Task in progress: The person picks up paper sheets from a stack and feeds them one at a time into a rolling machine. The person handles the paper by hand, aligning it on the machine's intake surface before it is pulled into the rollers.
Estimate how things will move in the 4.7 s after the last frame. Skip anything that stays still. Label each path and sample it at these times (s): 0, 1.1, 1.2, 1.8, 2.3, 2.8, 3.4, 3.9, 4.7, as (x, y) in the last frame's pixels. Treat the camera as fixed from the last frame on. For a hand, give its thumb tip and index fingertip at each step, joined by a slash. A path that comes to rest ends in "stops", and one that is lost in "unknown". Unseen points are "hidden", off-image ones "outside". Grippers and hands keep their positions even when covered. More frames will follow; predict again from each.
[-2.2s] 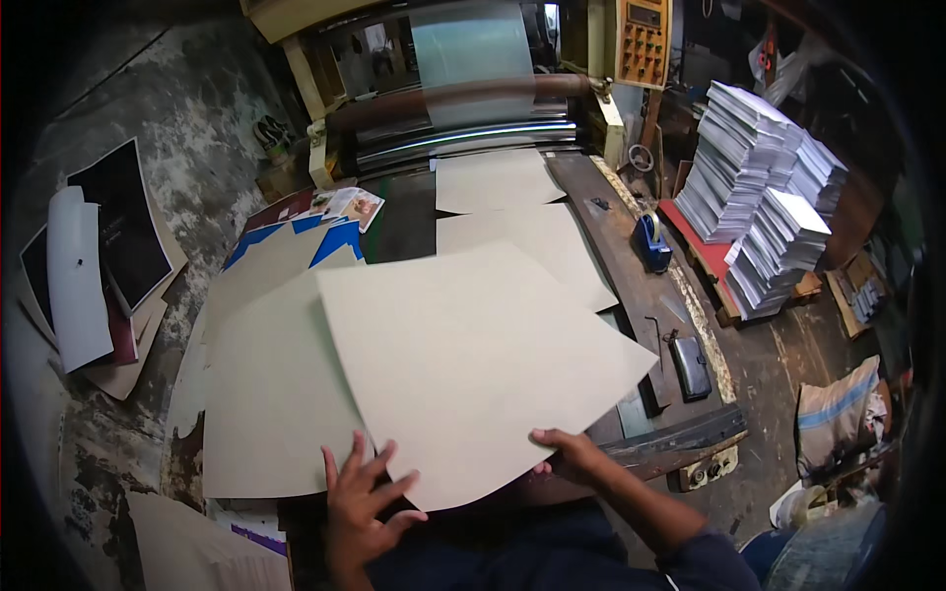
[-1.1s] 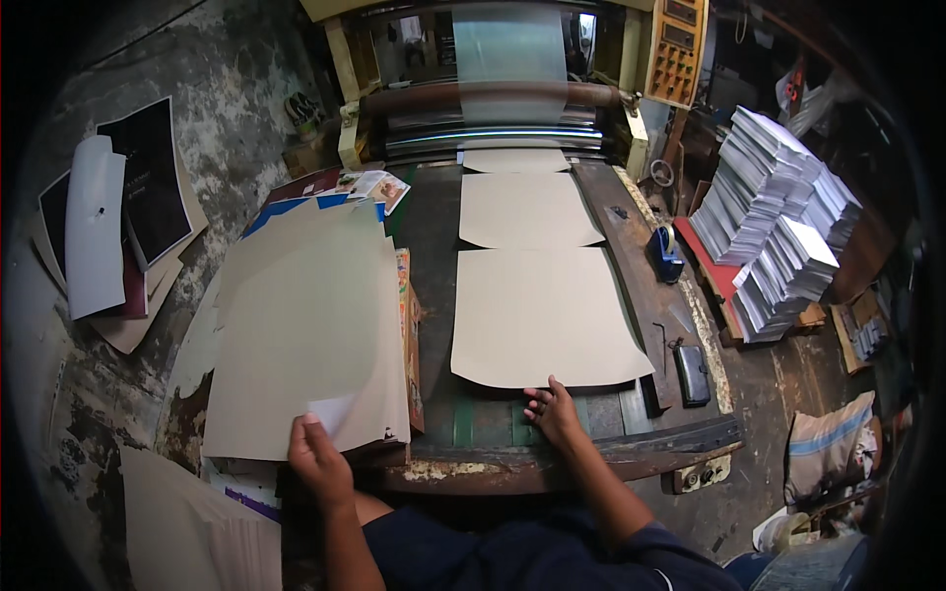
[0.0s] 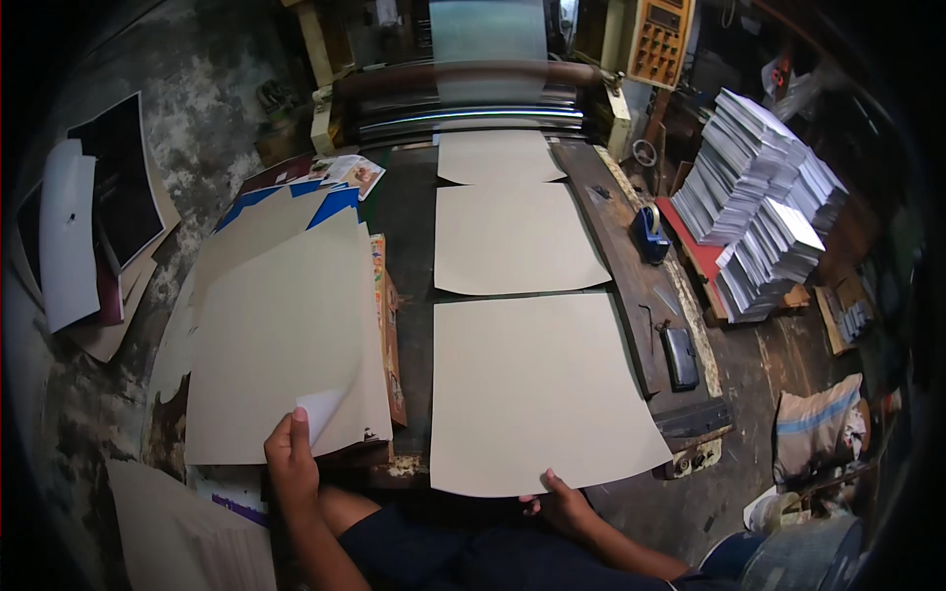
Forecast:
beige paper sheet: (535, 393) (509, 266) stops
beige paper sheet: (273, 343) (529, 395) (528, 399) (540, 419) (533, 373) (529, 321) (530, 243) stops
beige paper sheet: hidden (259, 344) (272, 347) (300, 348) (289, 348) (266, 340) (506, 363) (551, 413) (647, 362)
beige paper sheet: hidden hidden hidden hidden hidden hidden (278, 348) (286, 340) (319, 320)
left hand: (296, 411)/(307, 416) (356, 425)/(339, 425) (344, 416)/(337, 416) (363, 427)/(356, 415) (356, 438)/(350, 422) (278, 421)/(298, 426) (416, 492)/(407, 466) (356, 445)/(341, 422) (294, 411)/(304, 425)
right hand: (549, 470)/(530, 480) (563, 471)/(554, 481) (562, 474)/(553, 484) (557, 497)/(536, 503) (562, 441)/(537, 455) (553, 397)/(538, 399) (543, 433)/(534, 440) (540, 495)/(524, 499) (525, 445)/(518, 430)

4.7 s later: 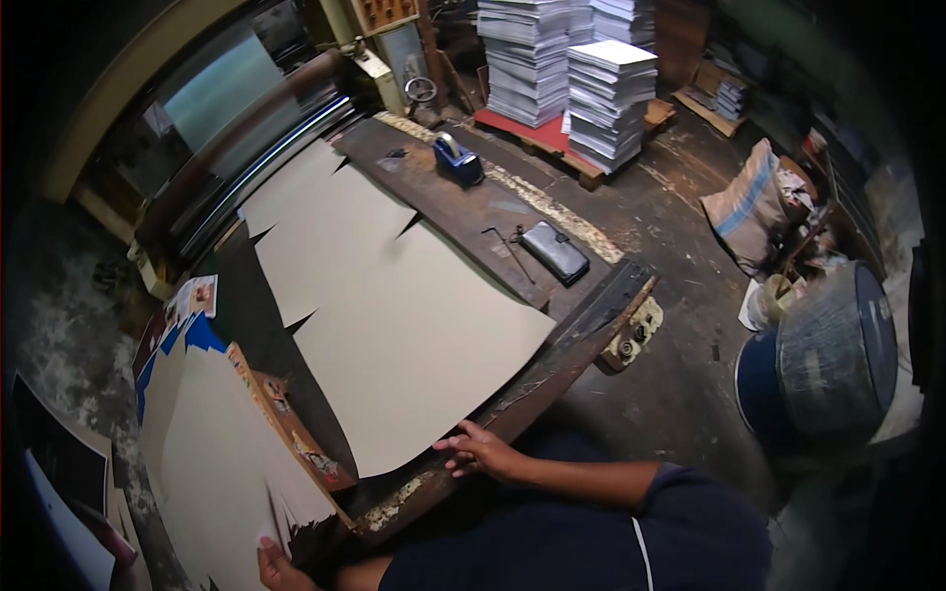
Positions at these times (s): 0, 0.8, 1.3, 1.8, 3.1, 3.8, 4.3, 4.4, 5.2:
beige paper sheet: (414, 347) (269, 298) stops
beige paper sheet: (214, 465) (349, 394) (423, 419) (398, 373) (196, 330) stops
beige paper sheet: hidden (213, 491) (213, 491) (213, 491) (202, 490) (401, 397) (389, 346) (382, 334) (242, 246)
beige paper sheet: hidden hidden hidden hidden hidden (203, 503) (194, 492) (196, 491) (376, 444)
left hand: (256, 542)/(274, 546) (381, 522)/(385, 519) (410, 530)/(421, 523) (374, 465)/(381, 456) (269, 563)/(286, 565) (306, 545)/(279, 525) (237, 562)/(247, 549) (247, 558)/(261, 550) (312, 545)/(281, 527)
right hand: (453, 439)/(444, 427) (545, 447)/(564, 432) (545, 444)/(547, 426) (554, 450)/(570, 430) (422, 471)/(416, 473) (473, 445)/(478, 460) (445, 397)/(440, 412) (437, 387)/(431, 400) (487, 457)/(486, 468)

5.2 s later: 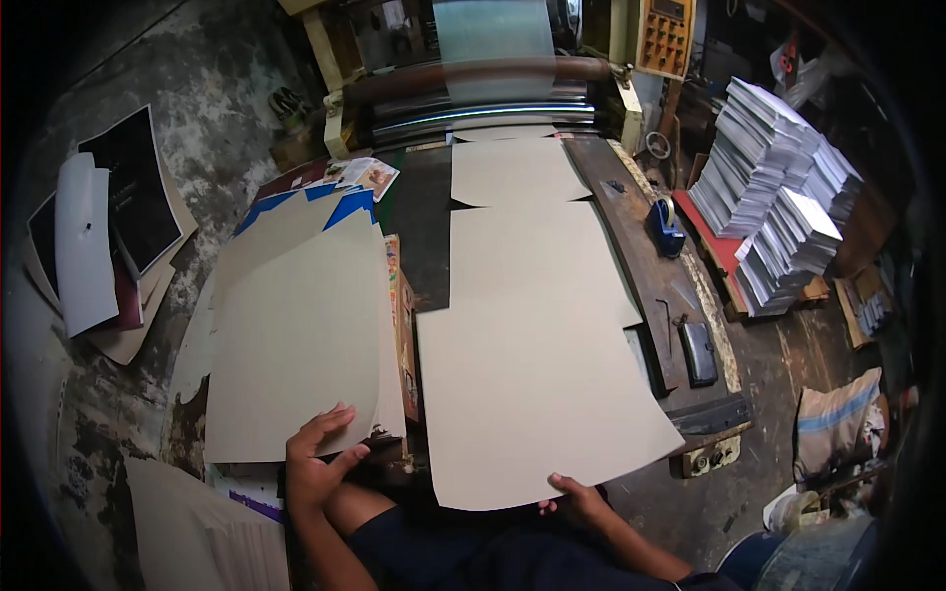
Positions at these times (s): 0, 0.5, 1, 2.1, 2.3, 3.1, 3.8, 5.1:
beige paper sheet: (537, 406) (552, 398) (506, 265) stops
beige paper sheet: (293, 343) (292, 342) (337, 338) (493, 424) (504, 417) (560, 351) (484, 182) (484, 182)
beige paper sheet: hidden hidden hidden (287, 357) (292, 351) (283, 323) (492, 367) (547, 354)
left hand: (371, 451)/(352, 417) (326, 418)/(336, 430) (362, 450)/(369, 455) (364, 444)/(347, 417) (363, 442)/(346, 417) (260, 417)/(281, 407) (432, 491)/(435, 489) (314, 413)/(323, 411)
right hand: (553, 475)/(542, 483) (564, 478)/(546, 482) (575, 433)/(555, 437) (573, 490)/(559, 501) (572, 491)/(555, 501) (564, 421)/(546, 433) (566, 434)/(546, 435) (564, 429)/(547, 441)

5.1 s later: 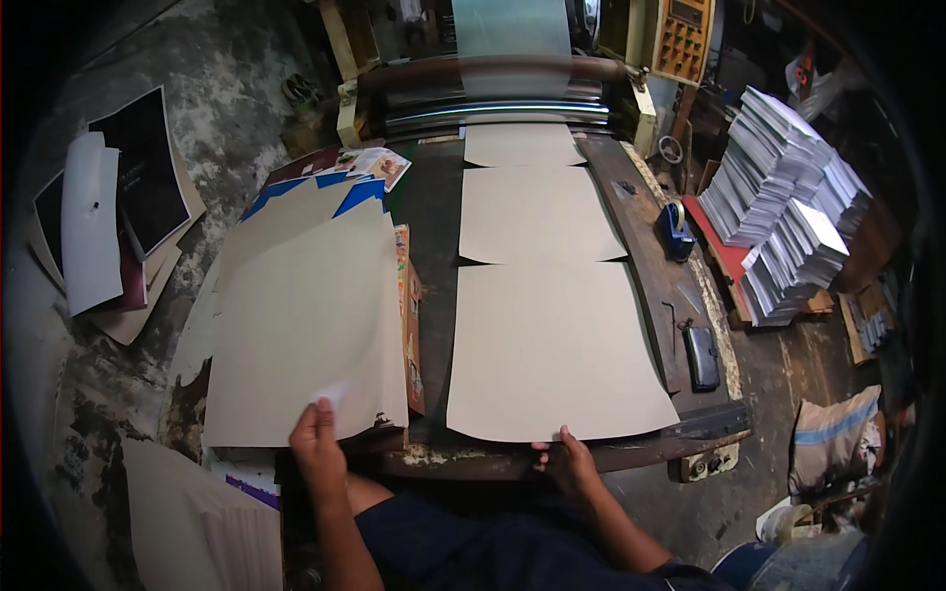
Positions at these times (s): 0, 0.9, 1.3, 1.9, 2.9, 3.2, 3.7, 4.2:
beige paper sheet: (554, 350) (489, 188) stops
beige paper sheet: (299, 328) (547, 392) (554, 411) (547, 383) (524, 249) stops
beige paper sheet: hidden (297, 332) (299, 333) (297, 333) (527, 373) (537, 399) (550, 395) (526, 354)
left hand: (317, 399)/(326, 399) (379, 447)/(361, 437) (372, 438)/(347, 406) (351, 417)/(344, 406) (395, 447)/(375, 431) (368, 421)/(356, 419) (360, 415)/(356, 413) (323, 410)/(338, 404)
right hand: (565, 427)/(547, 438) (572, 455)/(559, 464) (568, 485)/(551, 491) (573, 455)/(554, 465) (586, 435)/(571, 438) (574, 472)/(559, 482) (571, 475)/(551, 484) (587, 432)/(566, 436)

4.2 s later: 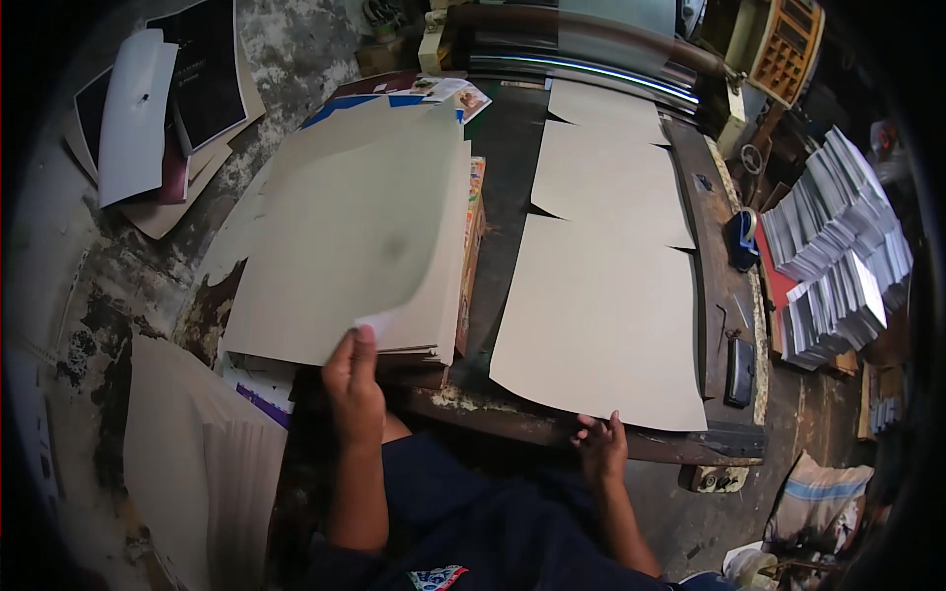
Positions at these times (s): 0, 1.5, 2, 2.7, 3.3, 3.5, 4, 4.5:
beige paper sheet: (599, 318) (675, 107) stops
beige paper sheet: (347, 236) (645, 362) (680, 354) (659, 201) stops
beige paper sheet: hidden (368, 242) (379, 238) (356, 209) (595, 341) (601, 380) (618, 352) (618, 299)
left hand: (369, 331)/(386, 327) (401, 307)/(374, 282) (398, 342)/(387, 320) (358, 340)/(367, 350) (448, 285)/(450, 234) (433, 270)/(427, 224) (417, 367)/(429, 316) (339, 309)/(360, 326)
right hand: (620, 413)/(597, 411) (594, 447)/(573, 456) (598, 413)/(575, 419) (611, 375)/(598, 364) (594, 418)/(578, 426) (576, 448)/(560, 451) (589, 422)/(568, 426) (606, 376)/(590, 375)

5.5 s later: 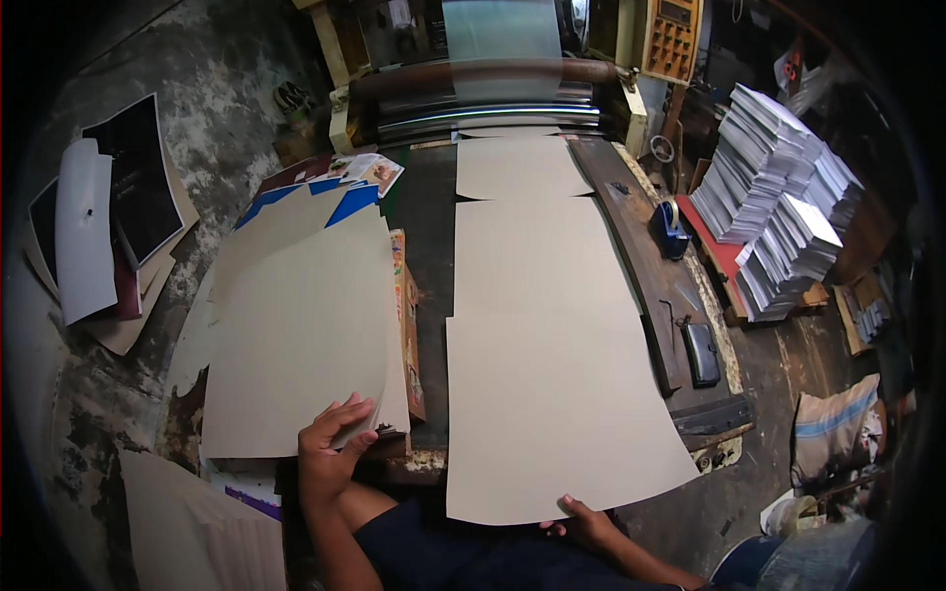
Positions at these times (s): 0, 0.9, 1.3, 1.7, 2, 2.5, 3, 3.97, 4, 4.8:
beige paper sheet: (557, 418) (550, 340) (503, 155) stops
beige paper sheet: (299, 337) (296, 337) (347, 324) (550, 368) (551, 409) (554, 387) (526, 334) (528, 261) (527, 261) (531, 195)
beige paper sheet: hidden hidden hidden (291, 337) (304, 344) (302, 344) (267, 319) (272, 334) (269, 334) (492, 329)
left hand: (381, 435)/(367, 406) (331, 412)/(346, 409) (393, 453)/(405, 450) (414, 444)/(381, 412) (385, 430)/(358, 406) (374, 420)/(351, 405) (306, 415)/(310, 410) (380, 431)/(360, 420) (376, 433)/(359, 422) (417, 464)/(391, 422)
right hand: (565, 494)/(548, 502) (570, 412)/(551, 420) (578, 395)/(550, 392) (578, 434)/(565, 444) (568, 485)/(551, 494) (575, 466)/(553, 476) (525, 394)/(496, 399) (453, 272)/(460, 251) (481, 291)/(485, 269) (544, 405)/(533, 413)

